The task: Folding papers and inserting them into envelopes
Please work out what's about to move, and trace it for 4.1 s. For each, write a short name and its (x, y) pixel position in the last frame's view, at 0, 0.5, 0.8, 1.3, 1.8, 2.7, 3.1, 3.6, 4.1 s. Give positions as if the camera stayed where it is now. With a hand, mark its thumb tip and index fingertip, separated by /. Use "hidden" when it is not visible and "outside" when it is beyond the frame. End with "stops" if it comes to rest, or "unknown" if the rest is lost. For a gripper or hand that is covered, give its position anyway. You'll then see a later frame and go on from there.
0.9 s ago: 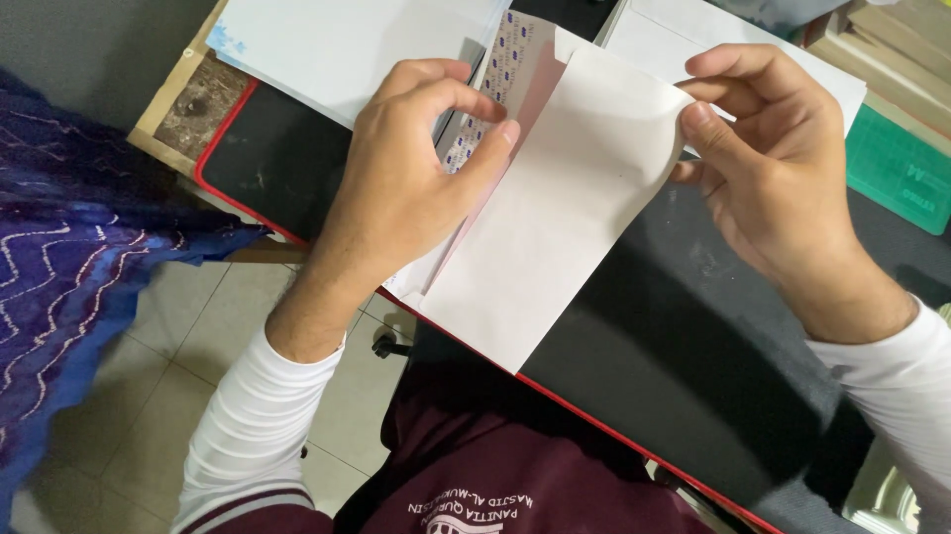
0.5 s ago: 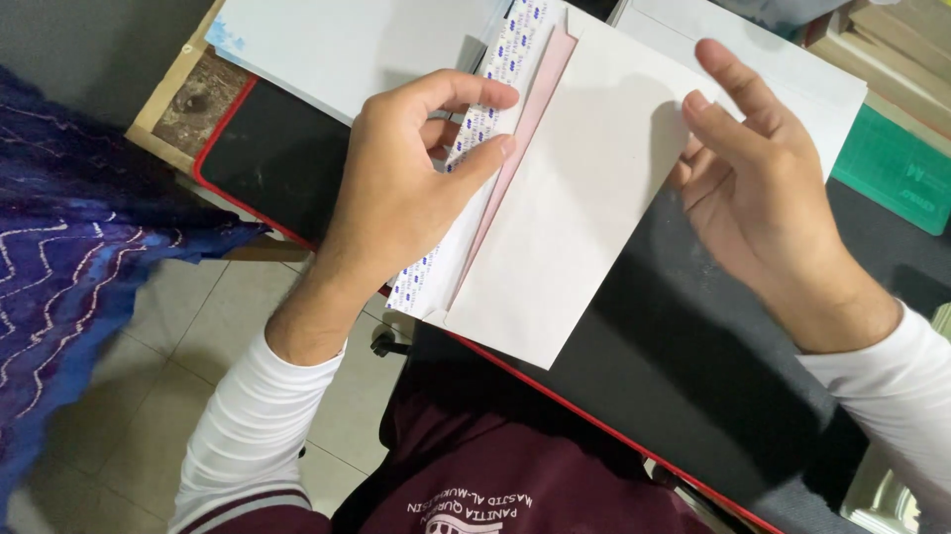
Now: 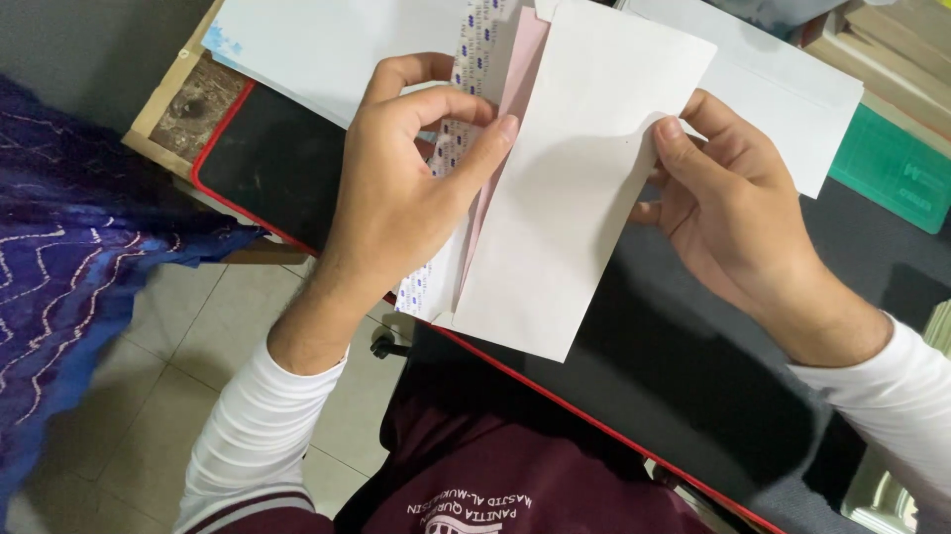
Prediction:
white envelope: (562, 175) (556, 190) (554, 193) (568, 164) (534, 154) (505, 168) (502, 165) (533, 169) (554, 188)
left hand: (507, 127)/(499, 119) (507, 136)/(508, 145) (507, 127)/(489, 183) (516, 159)/(456, 80) (547, 222)/(478, 131) (542, 288)/(515, 157) (539, 285)/(514, 157) (564, 291)/(535, 170) (710, 468)/(773, 348)
right hand: (661, 127)/(637, 114) (660, 124)/(625, 129) (660, 123)/(625, 135) (677, 112)/(664, 111) (624, 131)/(609, 99) (580, 168)/(487, 49) (584, 220)/(519, 141) (668, 348)/(642, 259) (885, 513)/outside

